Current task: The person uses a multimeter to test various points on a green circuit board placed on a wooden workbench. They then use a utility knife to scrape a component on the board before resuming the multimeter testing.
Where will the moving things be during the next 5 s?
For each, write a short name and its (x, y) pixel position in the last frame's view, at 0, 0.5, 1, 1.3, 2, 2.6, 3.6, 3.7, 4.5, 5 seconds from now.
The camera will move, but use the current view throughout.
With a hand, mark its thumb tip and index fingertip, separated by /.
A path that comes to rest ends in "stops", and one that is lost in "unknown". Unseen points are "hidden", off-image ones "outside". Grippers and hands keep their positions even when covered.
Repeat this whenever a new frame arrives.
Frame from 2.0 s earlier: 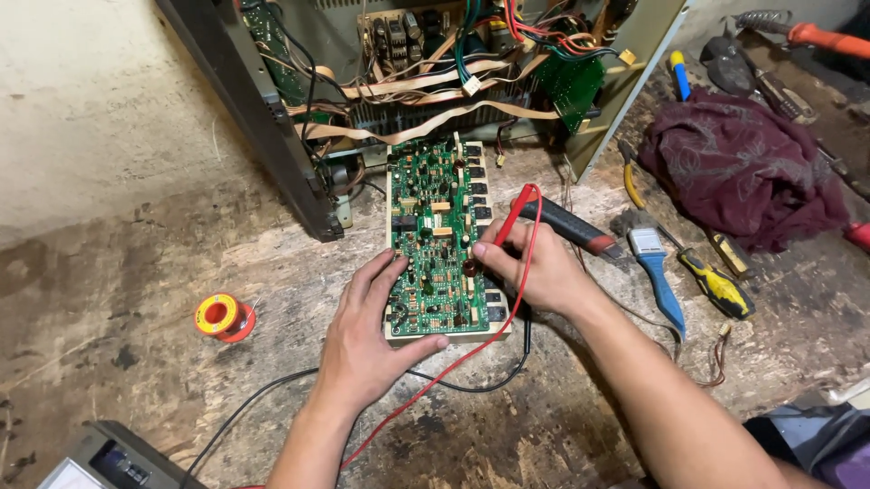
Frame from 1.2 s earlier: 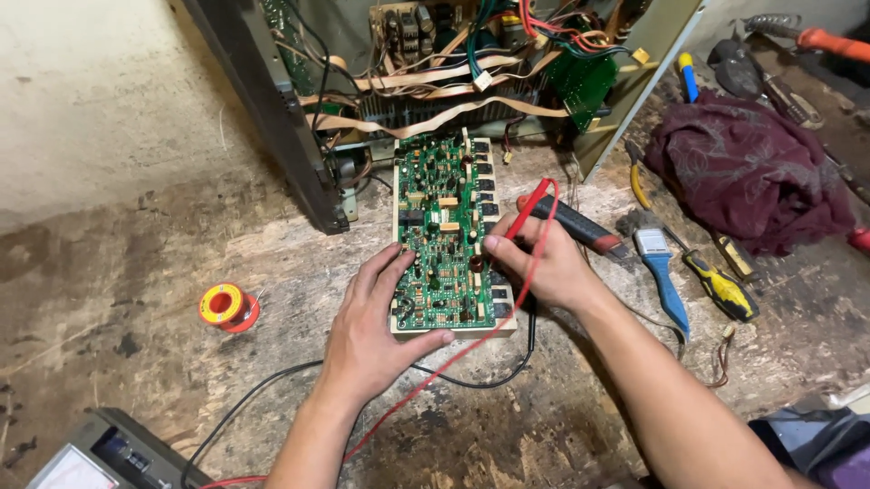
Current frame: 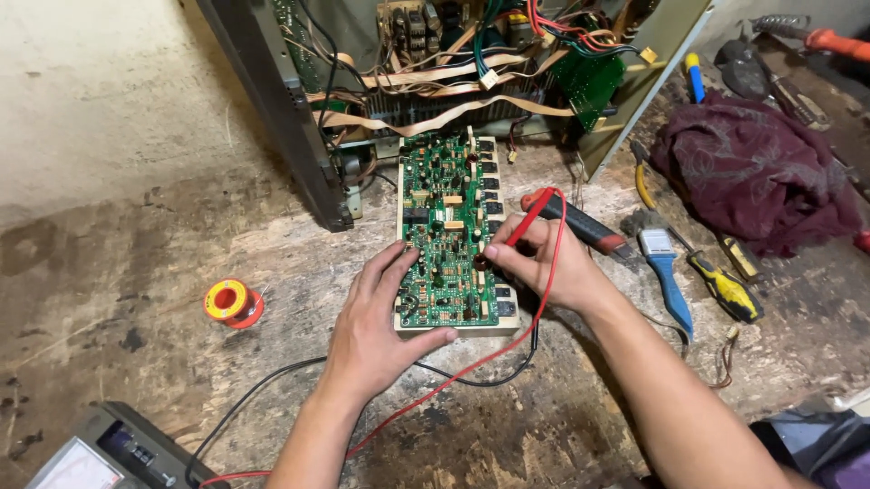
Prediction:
right hand: (488, 252)/(492, 251) (485, 252)/(492, 257) (485, 252)/(492, 256) (486, 256)/(491, 257) (484, 270)/(490, 272) stops

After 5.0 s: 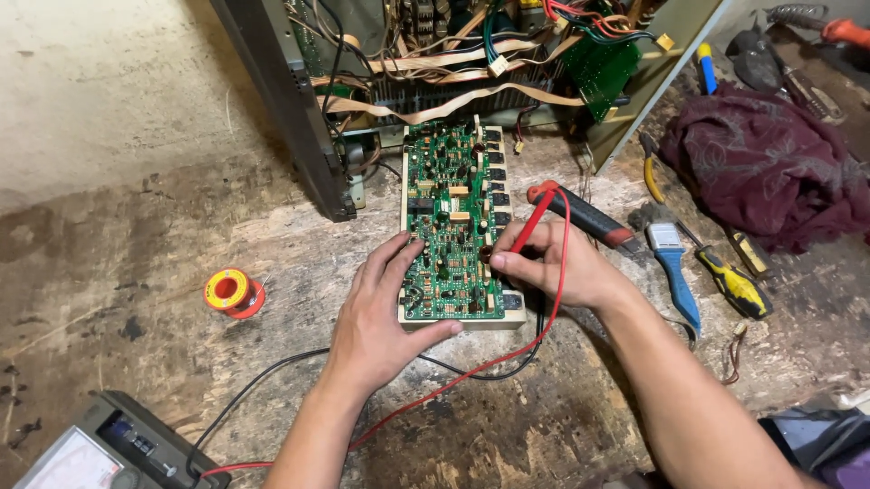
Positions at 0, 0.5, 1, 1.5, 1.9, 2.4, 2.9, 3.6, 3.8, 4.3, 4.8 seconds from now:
multimeter test probes (red and black): (531, 223) (531, 228) (532, 219) (533, 221) (532, 220) (533, 219) (529, 227) (521, 243) stops
right hand: (491, 261)/(494, 266) (488, 265)/(490, 266) (494, 256)/(500, 265) (493, 260)/(497, 268) (495, 260)/(498, 264) (494, 261)/(497, 265) (492, 269)/(496, 273) (487, 288)/(491, 292) (489, 288)/(495, 291) (489, 288)/(490, 291) (487, 281)/(488, 283)

